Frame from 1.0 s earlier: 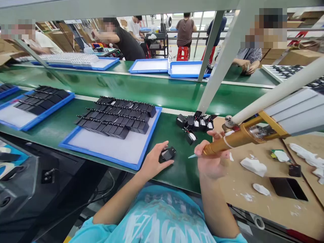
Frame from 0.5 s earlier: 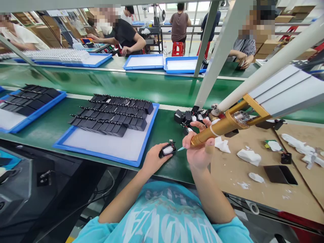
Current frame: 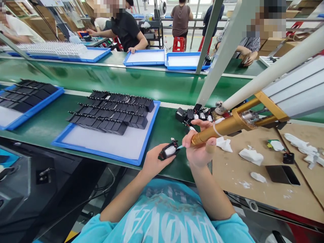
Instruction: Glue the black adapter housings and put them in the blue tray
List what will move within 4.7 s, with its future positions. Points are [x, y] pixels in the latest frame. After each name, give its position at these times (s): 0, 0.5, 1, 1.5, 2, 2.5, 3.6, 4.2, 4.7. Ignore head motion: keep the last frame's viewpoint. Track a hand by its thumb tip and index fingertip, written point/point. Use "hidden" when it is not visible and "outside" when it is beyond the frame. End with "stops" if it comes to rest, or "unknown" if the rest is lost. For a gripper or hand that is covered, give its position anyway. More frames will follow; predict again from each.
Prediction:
black adapter housing: [169, 151] [168, 150] [174, 151] [170, 148] [170, 146] [173, 150] [145, 143] [123, 124] hidden
black adapter housing: hidden hidden hidden [209, 99] [209, 99] [209, 99] [209, 99] [209, 99] [169, 83]
gold and silver glue dispenser: [247, 117] [245, 118] [242, 119] [245, 117] [253, 121] [254, 121] [250, 122] [251, 122] [253, 125]
left hand: [173, 156]/[171, 146] [173, 155]/[170, 146] [179, 154]/[176, 145] [173, 153]/[173, 142] [174, 146]/[176, 140] [178, 151]/[179, 147] [140, 140]/[144, 131] [128, 127]/[126, 118] [172, 94]/[163, 82]
right hand: [212, 137]/[203, 127] [216, 139]/[204, 122] [208, 139]/[195, 128] [219, 140]/[204, 121] [228, 141]/[215, 124] [229, 140]/[217, 128] [229, 141]/[220, 123] [227, 140]/[218, 124] [227, 142]/[217, 129]

